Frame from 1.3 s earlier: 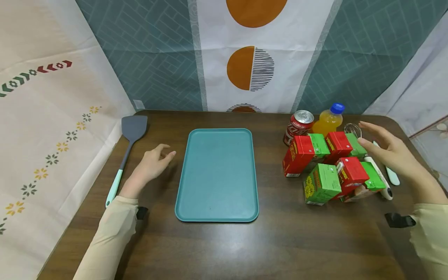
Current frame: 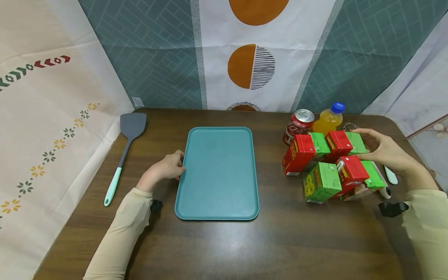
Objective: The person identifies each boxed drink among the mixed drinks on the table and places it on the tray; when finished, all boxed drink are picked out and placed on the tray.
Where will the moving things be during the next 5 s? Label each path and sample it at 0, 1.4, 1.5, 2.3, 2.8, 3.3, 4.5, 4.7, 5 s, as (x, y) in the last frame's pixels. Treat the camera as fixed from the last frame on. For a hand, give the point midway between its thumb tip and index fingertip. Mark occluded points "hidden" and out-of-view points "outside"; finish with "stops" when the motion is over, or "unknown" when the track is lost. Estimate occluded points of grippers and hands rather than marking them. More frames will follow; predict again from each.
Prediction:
green chrysanthemum tea carton: (356, 144) (332, 110) (315, 114) (229, 130) (206, 134) (199, 133) stops
right hand: (351, 144) (340, 109) (322, 111) (227, 123) (202, 127) (195, 125) (217, 131) (237, 145) (274, 159)

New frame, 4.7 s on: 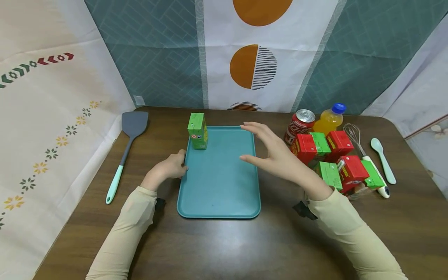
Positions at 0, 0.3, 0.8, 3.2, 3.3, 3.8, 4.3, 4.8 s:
green-topped apple juice carton: (368, 180) (368, 180) (368, 180) hidden hidden (345, 144) (272, 131) (237, 124)
right hand: (240, 143) (277, 158) (354, 163) unknown

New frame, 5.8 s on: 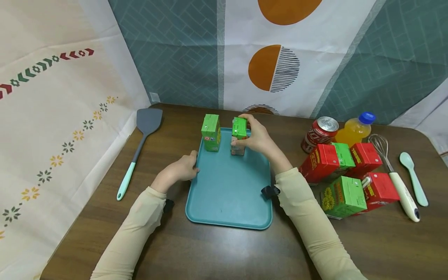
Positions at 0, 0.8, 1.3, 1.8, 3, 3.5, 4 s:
red herbal tea carton: (379, 191) (379, 191) (379, 191) (379, 191) (386, 191) (399, 172) (417, 146)
right hand: (234, 129) (238, 128) (300, 155) (375, 180) (383, 188) unknown

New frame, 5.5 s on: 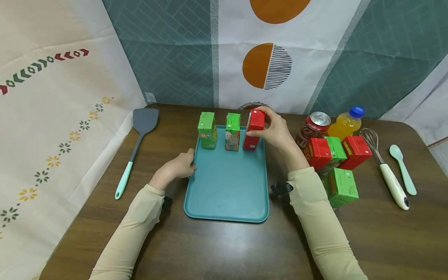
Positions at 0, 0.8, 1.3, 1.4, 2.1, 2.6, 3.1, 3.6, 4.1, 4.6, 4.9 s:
green chrysanthemum tea carton: (342, 187) (342, 187) (342, 187) (342, 187) (342, 187) (342, 187) (339, 189) (338, 189) (329, 190) (287, 168) (251, 157)
right hand: (250, 120) (253, 115) (265, 124) (270, 129) (332, 170) (340, 183) (336, 184) (336, 184) (328, 187) (283, 165) (245, 154)

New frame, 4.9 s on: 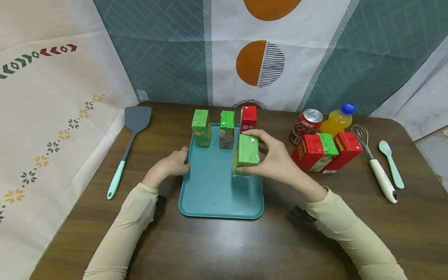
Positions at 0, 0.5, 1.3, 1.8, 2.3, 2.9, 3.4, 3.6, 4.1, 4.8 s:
green chrysanthemum tea carton: (246, 155) (209, 149) (196, 153) stops
red herbal tea carton: (344, 152) (344, 152) (344, 152) (344, 152) (344, 152) (344, 152) (344, 152) (347, 151) (347, 156) (362, 173)
right hand: (239, 151) (201, 141) (190, 147) (200, 145) (247, 143) (320, 147) (346, 142) (343, 144) (346, 149) (362, 169)

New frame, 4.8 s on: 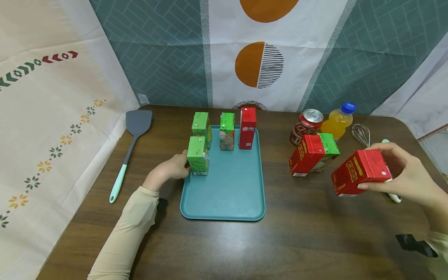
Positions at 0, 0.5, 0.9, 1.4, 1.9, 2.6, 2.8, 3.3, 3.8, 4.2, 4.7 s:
red herbal tea carton: (361, 173) (323, 177) (295, 168) (255, 159) (229, 158) (226, 155) stops
right hand: (363, 168) (329, 175) (297, 165) (252, 154) (224, 152) (222, 148) (222, 149) (233, 145) (290, 142) (323, 148) (320, 148)

